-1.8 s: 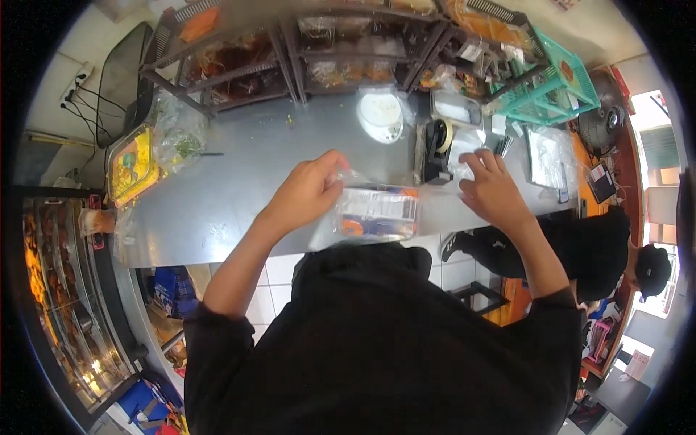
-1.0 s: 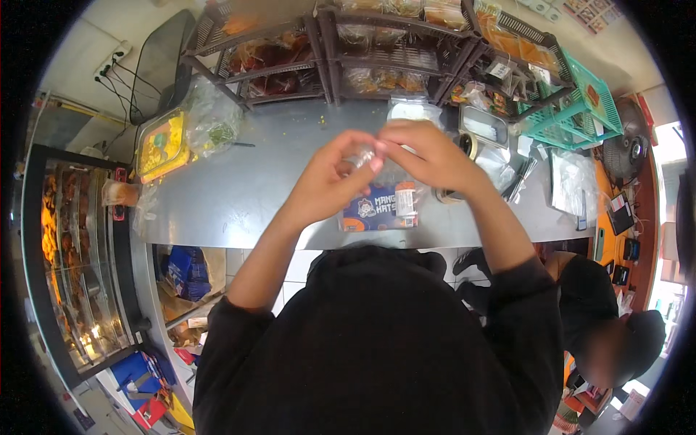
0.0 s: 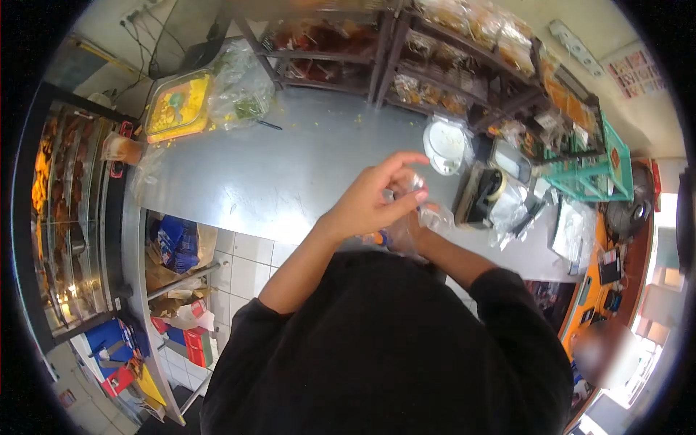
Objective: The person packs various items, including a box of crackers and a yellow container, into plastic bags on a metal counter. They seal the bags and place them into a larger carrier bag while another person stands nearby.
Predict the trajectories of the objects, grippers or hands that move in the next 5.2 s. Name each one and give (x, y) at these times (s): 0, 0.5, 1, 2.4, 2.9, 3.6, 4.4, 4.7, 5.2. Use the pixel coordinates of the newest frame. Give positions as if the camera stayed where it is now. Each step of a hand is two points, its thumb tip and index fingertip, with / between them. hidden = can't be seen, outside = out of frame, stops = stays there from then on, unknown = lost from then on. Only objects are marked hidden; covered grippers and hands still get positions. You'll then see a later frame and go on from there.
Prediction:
blue and orange food box: (387, 233) (394, 238) (389, 230) (403, 224) (397, 232) (401, 216) (386, 227) (384, 228) (413, 234)
clear plastic bag: (419, 215) (429, 224) (418, 219) (410, 218) (399, 218) (393, 218) (387, 212) (385, 210) (434, 215)
left hand: (412, 173)/(415, 162) (397, 207)/(392, 220) (396, 192)/(389, 193) (387, 179)/(389, 195) (393, 180)/(394, 192) (399, 183)/(400, 198) (384, 180)/(387, 173) (364, 179)/(366, 164) (440, 194)/(438, 186)
right hand: (381, 228)/(370, 202) (415, 257)/(391, 231) (399, 248)/(382, 215) (411, 219)/(400, 204) (368, 218)/(360, 203) (357, 229)/(355, 223) (373, 212)/(363, 199) (466, 214)/(469, 195) (430, 217)/(450, 182)

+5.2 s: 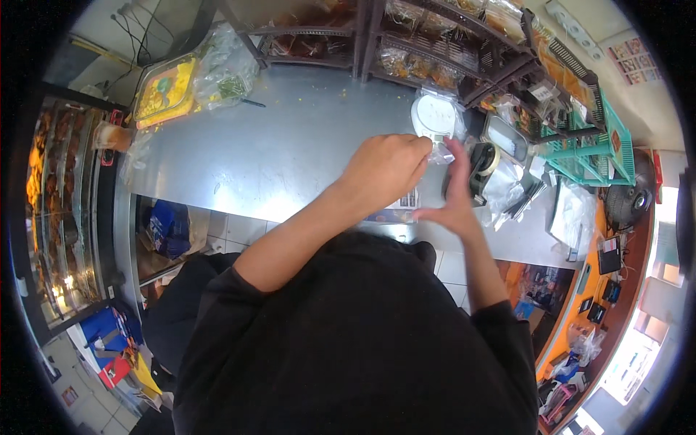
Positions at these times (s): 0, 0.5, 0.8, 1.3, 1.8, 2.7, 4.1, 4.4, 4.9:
blue and orange food box: (396, 206) (378, 196) (384, 197) (394, 195) (383, 166) (498, 237) (369, 213) (373, 209) (372, 198)
clear plastic bag: (419, 185) (369, 190) (372, 189) (375, 184) (375, 141) (500, 188) (357, 206) (361, 203) (363, 193)
small white tie: hidden hidden hidden hidden hidden hidden hidden (505, 129) (390, 184)
left hand: (425, 163)/(423, 154) (354, 210)/(350, 160) (374, 200)/(380, 188) (388, 198)/(390, 178) (372, 147)/(366, 147) (464, 216)/(439, 208) (348, 211)/(348, 211) (357, 207)/(353, 204) (356, 188)/(356, 190)
right hand: (416, 189)/(438, 152) (386, 193)/(390, 182) (380, 191)/(382, 180) (355, 202)/(362, 180) (386, 235)/(399, 217) (373, 211)/(369, 196) (487, 143)/(486, 142) (501, 132)/(502, 134) (397, 192)/(396, 188)

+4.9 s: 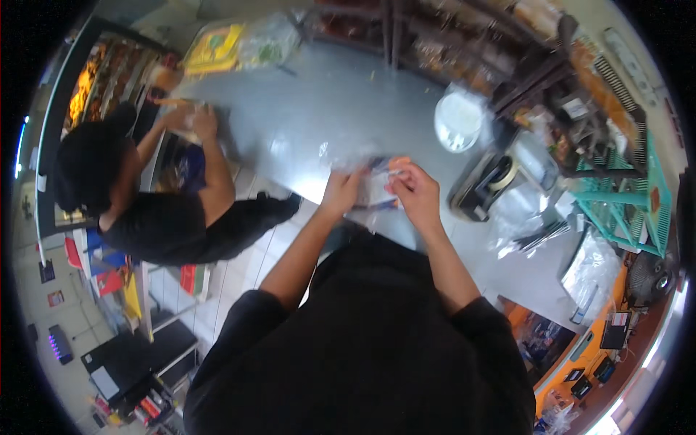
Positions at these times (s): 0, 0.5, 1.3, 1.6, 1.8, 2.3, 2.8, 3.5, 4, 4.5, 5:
blue and orange food box: (375, 185) (372, 182) (367, 185) (373, 176) (373, 177) (366, 176) (366, 176) (357, 185) (363, 183) (366, 179) (359, 215)
clear plastic bag: (368, 177) (364, 174) (365, 181) (355, 173) (354, 172) (348, 171) (347, 171) (340, 180) (350, 180) (347, 177) (346, 209)
small white tie: (391, 173) (389, 190) (371, 190) (364, 190) (360, 182) (363, 186) (361, 186) (364, 185) (367, 179) hidden hidden
left hand: (360, 170)/(363, 174) (359, 184)/(362, 179) (363, 189)/(364, 177) (352, 182)/(354, 178) (350, 180)/(351, 172) (352, 183)/(353, 175) (352, 184)/(353, 175) (353, 182)/(354, 172) (358, 179)/(352, 171) (364, 181)/(350, 168) (353, 208)/(346, 195)
right hand: (397, 182)/(398, 179) (390, 193)/(389, 190) (372, 188)/(370, 187) (371, 191)/(371, 189) (366, 179)/(367, 180) (371, 193)/(374, 198) (367, 190)/(371, 195) (370, 179)/(369, 179) (380, 172)/(378, 169) (374, 179)/(372, 182) (416, 240)/(426, 233)

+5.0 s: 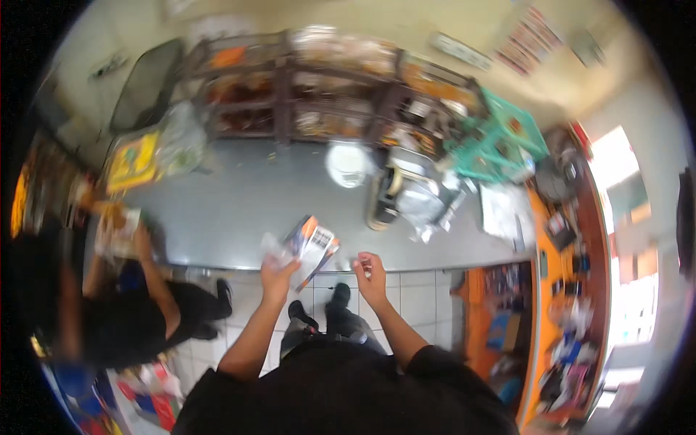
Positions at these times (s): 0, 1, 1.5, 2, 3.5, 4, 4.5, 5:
blue and orange food box: (308, 250) (538, 341) (552, 339) stops
clear plastic bag: (296, 250) (539, 341) (554, 338) stops
left hand: (296, 260)/(286, 254) (455, 314)/(455, 312) (463, 338)/(469, 324) (483, 351)/(484, 347) (453, 337)/(455, 341) (441, 327)/(457, 323) (467, 343)/(473, 345) (488, 343)/(485, 347)
right hand: (355, 264)/(360, 256) (527, 354)/(525, 347) (434, 306)/(435, 299) (372, 330)/(360, 317) (354, 338)/(330, 328) (325, 343)/(298, 331) (359, 328)/(344, 305) (455, 331)/(447, 315)

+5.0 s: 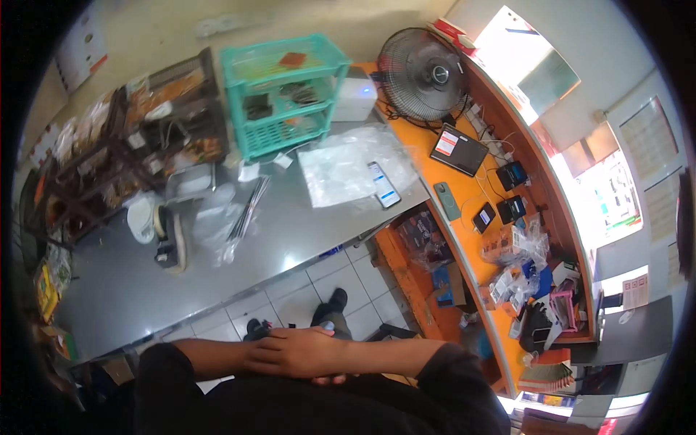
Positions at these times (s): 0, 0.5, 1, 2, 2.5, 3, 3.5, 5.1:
left hand: (348, 365)/(354, 364) (430, 332)/(426, 336) (438, 300)/(432, 308) (385, 263)/(385, 265) (466, 238)/(444, 223) (516, 268)/(520, 240) (507, 263)/(510, 250) (204, 369)/(210, 354)
right hand: (279, 368)/(249, 357) (346, 336)/(323, 322) (404, 280)/(389, 261) (422, 162)/(437, 153) (435, 179)/(445, 172) (577, 223)/(562, 228) (536, 211)/(531, 212) outside

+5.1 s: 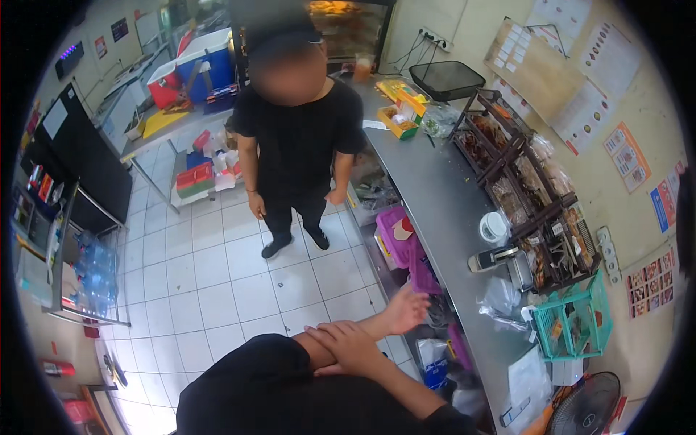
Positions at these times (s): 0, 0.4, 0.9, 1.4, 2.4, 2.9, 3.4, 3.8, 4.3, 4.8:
white paper receipt: (374, 124) (374, 124) (374, 124) (374, 124) (378, 136) (433, 176) (439, 181) (439, 182) (437, 184) (435, 190)
open orange and green meal box: (399, 121) (399, 121) (399, 121) (399, 121) (399, 121) (399, 121) (406, 128) (412, 129) (429, 154) (436, 159)
left hand: (402, 282)/(420, 292) (418, 387)/(426, 407) (436, 335)/(440, 339) (380, 221)/(384, 219) (367, 157)/(366, 163) (377, 116)/(373, 116) (386, 122)/(382, 126) (383, 124)/(378, 128) (405, 146)/(404, 151) (411, 153)/(407, 158)
right hand: (317, 367)/(312, 327) (312, 355)/(322, 315) (356, 301)/(364, 267) (397, 234)/(401, 225) (370, 163)/(370, 167) (427, 202)/(436, 204) (414, 212)/(424, 210) (413, 211)/(421, 209) (410, 213)/(417, 212) (409, 212)/(425, 209)

